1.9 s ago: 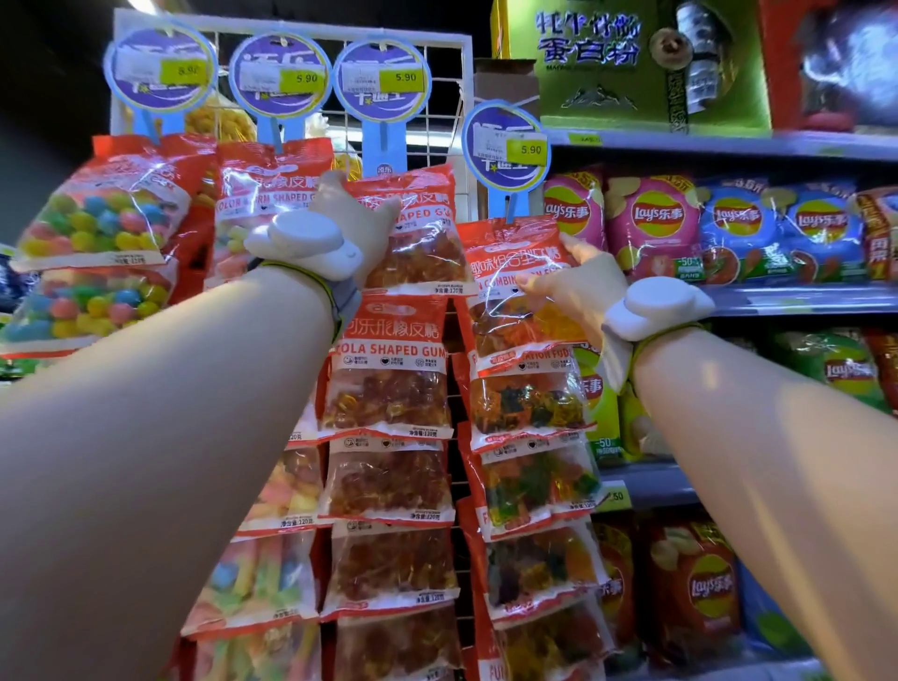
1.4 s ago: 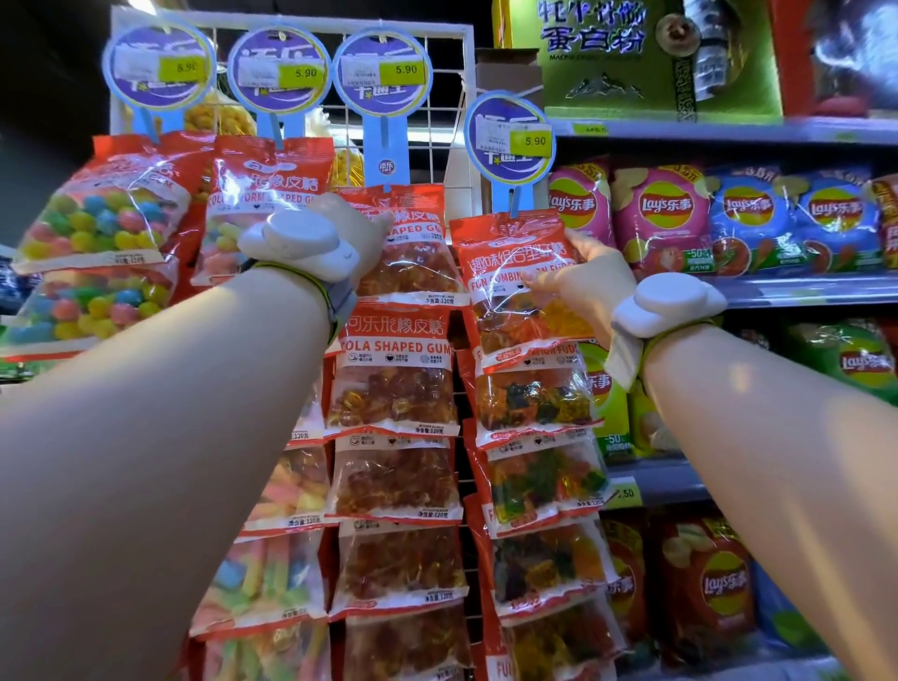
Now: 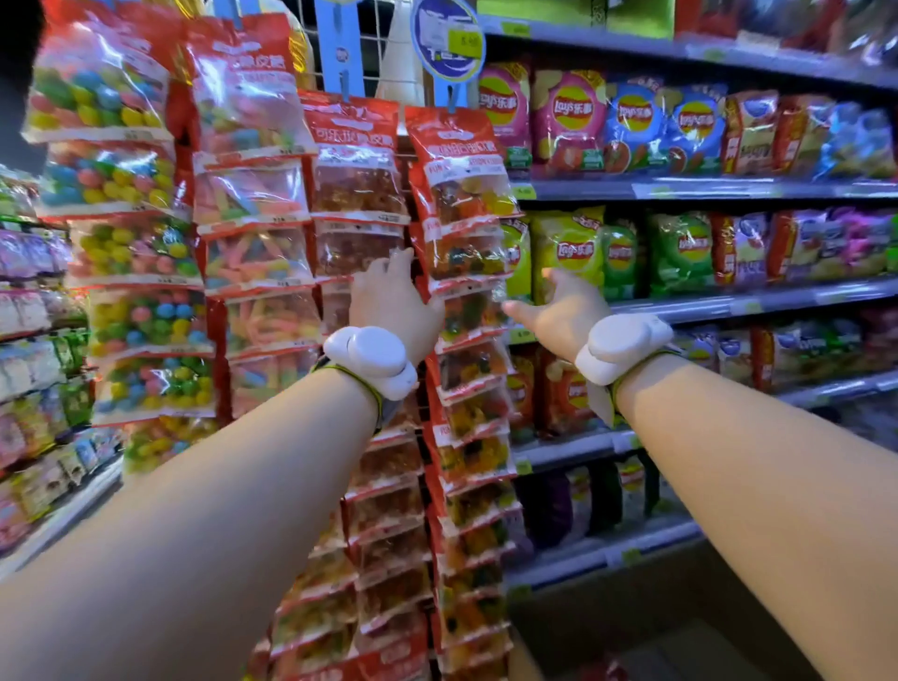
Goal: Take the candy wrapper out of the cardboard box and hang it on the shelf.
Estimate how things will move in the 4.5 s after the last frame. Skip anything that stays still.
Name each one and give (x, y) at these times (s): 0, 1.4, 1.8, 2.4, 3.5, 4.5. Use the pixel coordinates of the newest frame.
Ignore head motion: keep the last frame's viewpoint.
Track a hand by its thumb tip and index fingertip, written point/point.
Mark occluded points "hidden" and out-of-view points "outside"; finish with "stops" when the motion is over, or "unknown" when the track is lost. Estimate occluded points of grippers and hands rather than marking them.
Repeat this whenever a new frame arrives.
red cola gummy candy bag: hidden outside outside outside (665, 672) (783, 597)
left hand: (436, 290)/(407, 245) (638, 613)/(593, 587) (606, 668)/(585, 676) outside outside (792, 664)/(747, 645)
right hand: (501, 296)/(545, 266) (728, 615)/(743, 602) (689, 656)/(708, 671) outside (661, 636)/(672, 644) (775, 537)/(776, 535)

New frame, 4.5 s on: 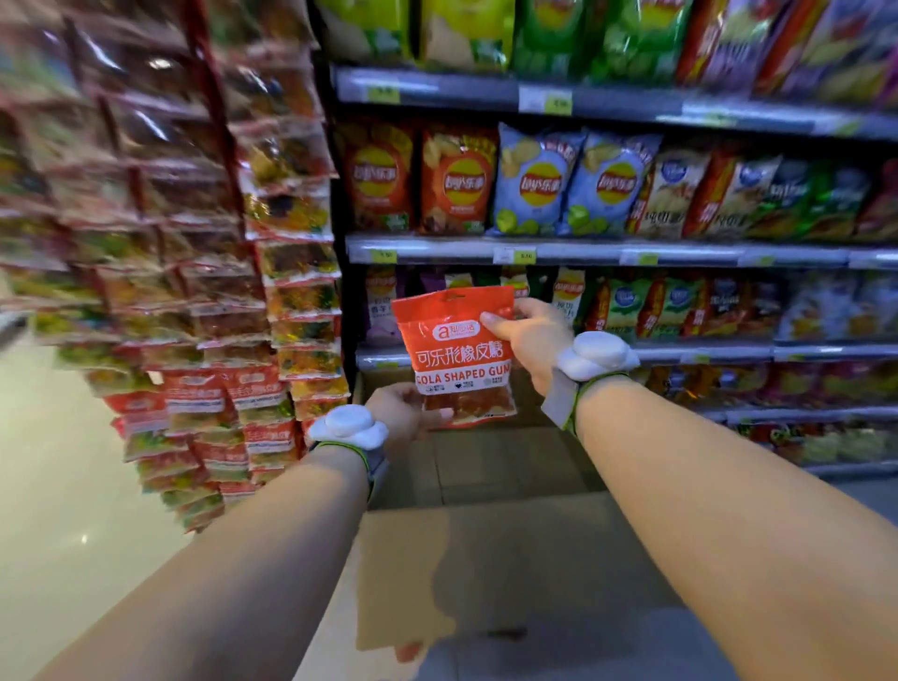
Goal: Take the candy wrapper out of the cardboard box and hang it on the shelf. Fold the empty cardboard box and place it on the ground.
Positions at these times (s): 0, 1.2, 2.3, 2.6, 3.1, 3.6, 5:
red cola gummy candy bag: (459, 357) outside outside outside outside outside hidden
left hand: (452, 407)/(438, 394) outside outside outside outside outside (384, 442)/(354, 436)
right hand: (480, 310)/(484, 309) outside outside outside outside outside (414, 478)/(430, 456)

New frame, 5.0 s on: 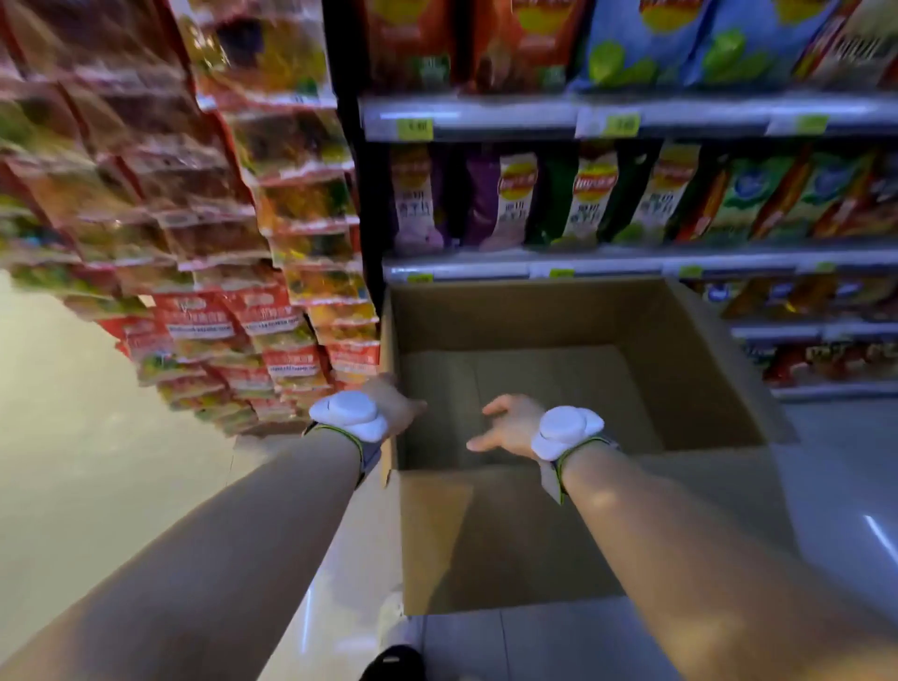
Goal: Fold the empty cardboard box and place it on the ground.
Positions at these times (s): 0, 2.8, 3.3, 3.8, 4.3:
brown cardboard box: (561, 414) outside outside outside outside
left hand: (427, 401)/(390, 386) outside outside outside outside/(2, 620)
right hand: (467, 452)/(484, 416) outside outside (55, 531)/(51, 475) (64, 511)/(80, 495)

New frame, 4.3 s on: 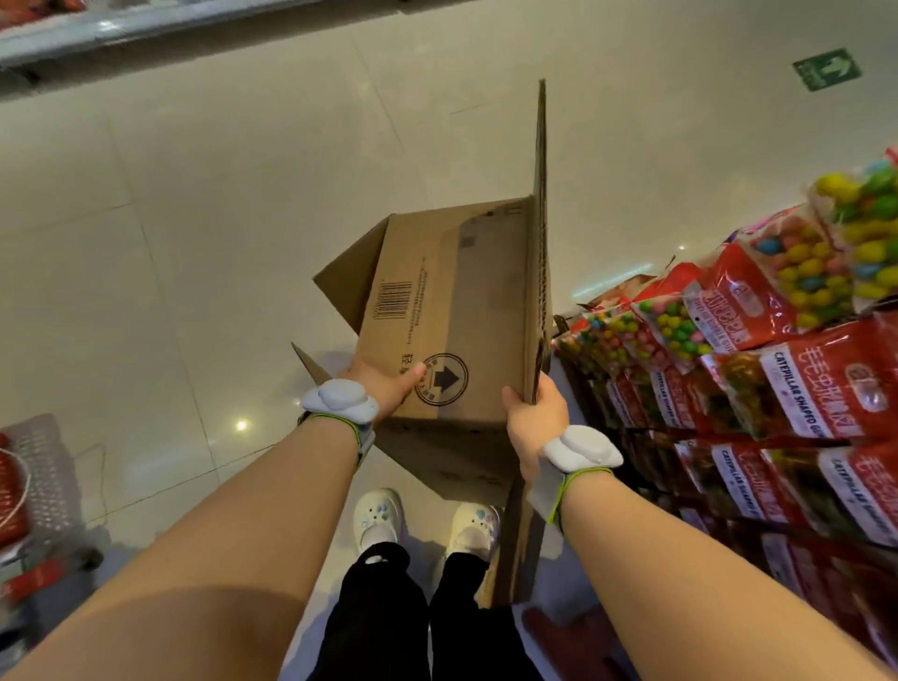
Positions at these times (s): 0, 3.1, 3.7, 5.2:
brown cardboard box: (452, 344) (369, 313) (395, 337) (436, 323)
right hand: (510, 386)/(521, 371) (412, 360)/(438, 328) (451, 349)/(466, 328) (509, 332)/(529, 292)

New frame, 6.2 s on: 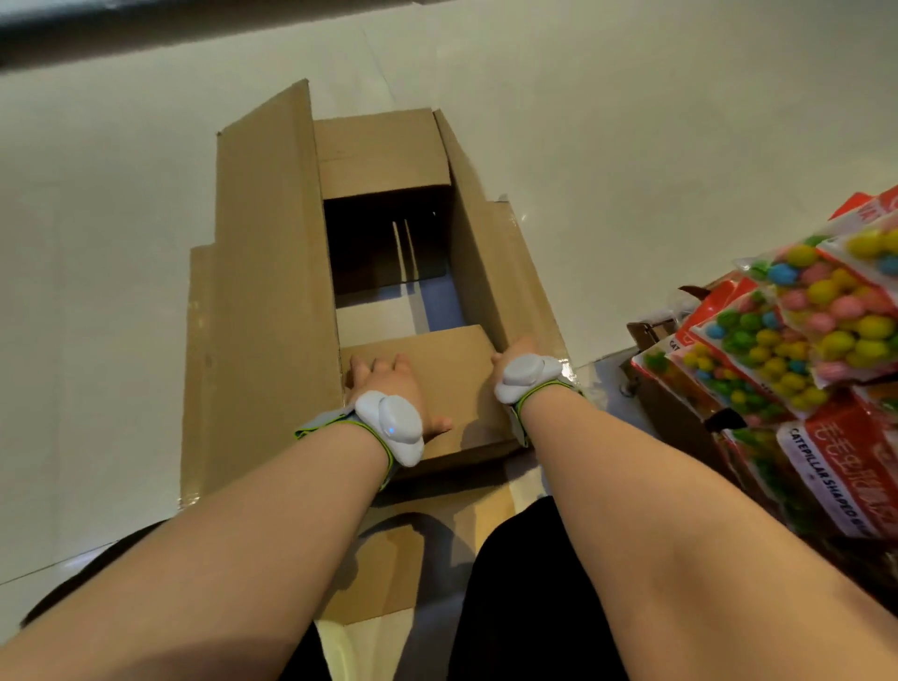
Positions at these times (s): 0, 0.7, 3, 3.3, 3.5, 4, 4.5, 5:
brown cardboard box: (386, 309) (342, 299) (312, 272) (335, 267) (344, 267) (358, 284) (306, 287) (272, 272)
left hand: (451, 423)/(398, 363) (221, 406)/(163, 394) unknown
right hand: (503, 358)/(523, 346) (284, 437)/(314, 329) (367, 439)/(371, 389) (413, 385)/(410, 386) (463, 370)/(451, 352) (425, 404)/(422, 376) (294, 427)/(324, 371) (339, 353)/(359, 336)

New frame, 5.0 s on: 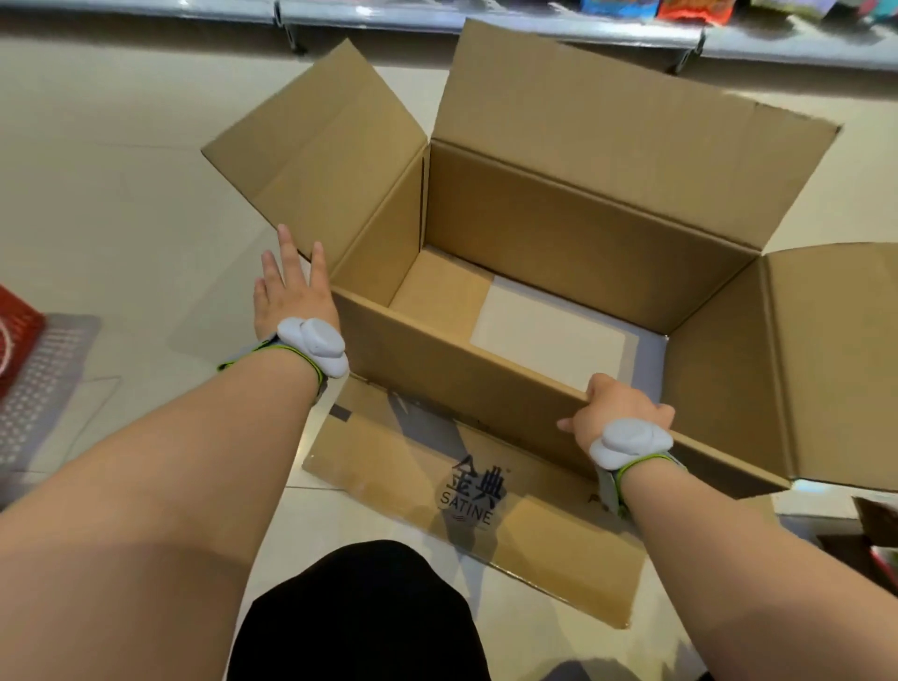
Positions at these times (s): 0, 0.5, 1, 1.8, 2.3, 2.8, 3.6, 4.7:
brown cardboard box: (540, 316) (621, 193) outside outside outside hidden hidden outside
left hand: (328, 331)/(311, 239) (440, 109)/outside unknown
right hand: (564, 413)/(591, 405) (600, 303)/(645, 297) outside outside unknown

